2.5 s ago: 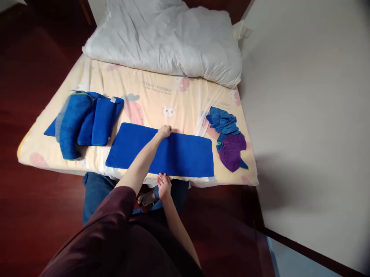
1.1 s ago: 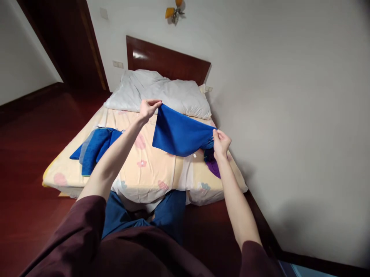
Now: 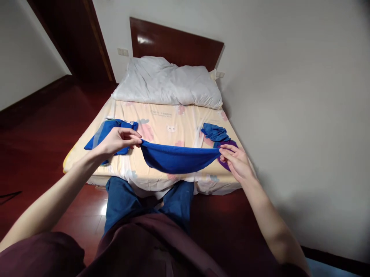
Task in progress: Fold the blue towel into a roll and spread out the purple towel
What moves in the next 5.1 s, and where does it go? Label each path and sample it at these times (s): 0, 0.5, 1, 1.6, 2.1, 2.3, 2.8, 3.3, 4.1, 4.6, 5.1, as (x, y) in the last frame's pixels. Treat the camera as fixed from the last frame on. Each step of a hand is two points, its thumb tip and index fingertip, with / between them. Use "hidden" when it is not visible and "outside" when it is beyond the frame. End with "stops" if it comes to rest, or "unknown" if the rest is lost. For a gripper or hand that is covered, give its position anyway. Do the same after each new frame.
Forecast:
royal blue towel: (178, 158) (166, 143) (165, 142) (164, 154) (164, 156) (163, 158) (163, 160) (163, 160) (163, 162) (163, 160) (164, 158)
left hand: (142, 141)/(140, 137) (148, 117)/(144, 115) (143, 155)/(142, 154) (143, 167)/(141, 170) (143, 171)/(141, 174) (140, 174)/(139, 176) (141, 177)/(140, 179) (143, 174)/(142, 177) (142, 176)/(141, 180) (142, 168)/(142, 167) (158, 147)/(157, 141)
right hand: (219, 150)/(220, 147) (196, 123)/(200, 125) (183, 157)/(185, 158) (180, 170)/(181, 172) (180, 173)/(181, 175) (180, 176)/(181, 178) (179, 177)/(180, 178) (179, 166)/(180, 169) (178, 144)/(178, 145) (172, 143)/(173, 140) (171, 148)/(174, 143)

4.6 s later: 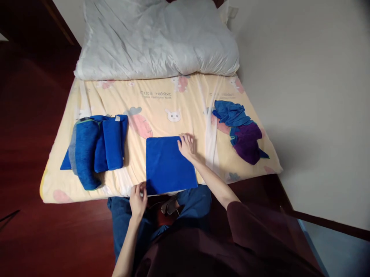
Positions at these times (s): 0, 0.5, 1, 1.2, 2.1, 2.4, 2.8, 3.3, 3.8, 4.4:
left hand: (147, 185)/(146, 181) (161, 148)/(158, 140) (160, 147)/(154, 138) (163, 147)/(157, 139) (163, 161)/(162, 151) (159, 162)/(156, 151) (162, 163)/(158, 152) (171, 175)/(170, 164) (159, 174)/(158, 163) (159, 181)/(157, 169)
right hand: (179, 141)/(178, 136) (178, 146)/(180, 138) (180, 146)/(183, 136) (177, 146)/(181, 137) (179, 158)/(181, 149) (185, 159)/(188, 148) (181, 158)/(184, 148) (171, 174)/(170, 162) (186, 173)/(188, 162) (187, 180)/(188, 168)

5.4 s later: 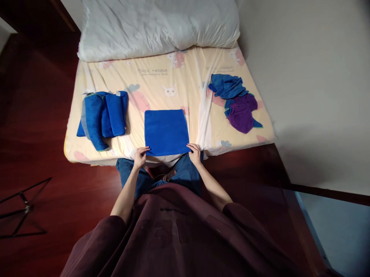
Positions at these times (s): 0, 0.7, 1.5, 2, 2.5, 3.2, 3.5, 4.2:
left hand: (146, 152)/(150, 149) (147, 151)/(150, 150) (147, 149)/(149, 149) (146, 146)/(147, 149) (146, 146)/(146, 147) (145, 147)/(145, 147) (145, 146)/(143, 144) (158, 154)/(160, 144)
right hand: (192, 151)/(185, 145) (191, 148)/(185, 146) (191, 149)/(186, 144) (188, 143)/(190, 147) (188, 141)/(188, 145) (187, 141)/(188, 144) (188, 141)/(189, 140) (177, 151)/(173, 143)

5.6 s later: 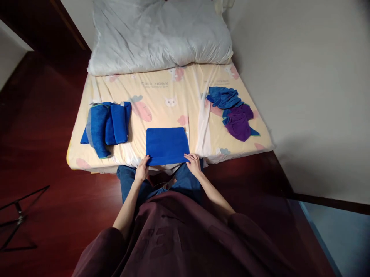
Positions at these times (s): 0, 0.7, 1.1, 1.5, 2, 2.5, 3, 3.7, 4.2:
left hand: (146, 167)/(151, 157) (147, 160)/(148, 159) (146, 157)/(146, 159) (147, 157)/(146, 159) (146, 157)/(146, 158) (155, 163)/(156, 154) (149, 161)/(154, 151) (147, 165)/(153, 157) (147, 160)/(148, 156)
right hand: (189, 162)/(183, 157) (190, 158)/(188, 156) (189, 153)/(191, 159) (190, 153)/(191, 159) (190, 153)/(191, 157) (185, 158)/(183, 152) (187, 157)/(183, 150) (190, 161)/(184, 155) (189, 158)/(187, 153)

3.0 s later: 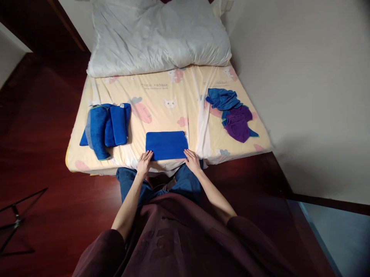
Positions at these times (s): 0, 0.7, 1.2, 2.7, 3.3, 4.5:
royal blue towel: (166, 145) (167, 149) (167, 150) (167, 151) (167, 151) (167, 154)
left hand: (149, 162)/(154, 152) (147, 166)/(153, 157) (147, 161)/(148, 157) (149, 159)/(146, 155) (149, 164)/(153, 153) (147, 163)/(148, 156)
right hand: (187, 158)/(182, 151) (190, 162)/(184, 156) (188, 159)/(186, 154) (188, 156)/(190, 151) (187, 158)/(184, 151) (189, 158)/(185, 151)

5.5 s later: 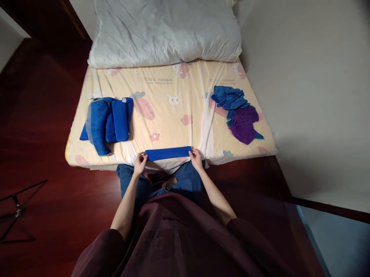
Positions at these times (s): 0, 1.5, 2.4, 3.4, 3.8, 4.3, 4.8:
royal blue towel: (169, 153) (171, 153) (169, 148) (116, 134) (114, 133) (110, 129) (110, 129)
left hand: (147, 155)/(145, 153) (156, 157)/(160, 150) (156, 161)/(156, 154) (117, 148)/(114, 146) (115, 147)/(105, 141) (141, 193)/(146, 191) (144, 186)/(147, 185)
right hand: (189, 151)/(191, 150) (190, 154)/(192, 154) (181, 144)/(188, 138) (90, 134)/(87, 119) (89, 131)/(90, 110) (168, 162)/(172, 157) (216, 154)/(216, 151)

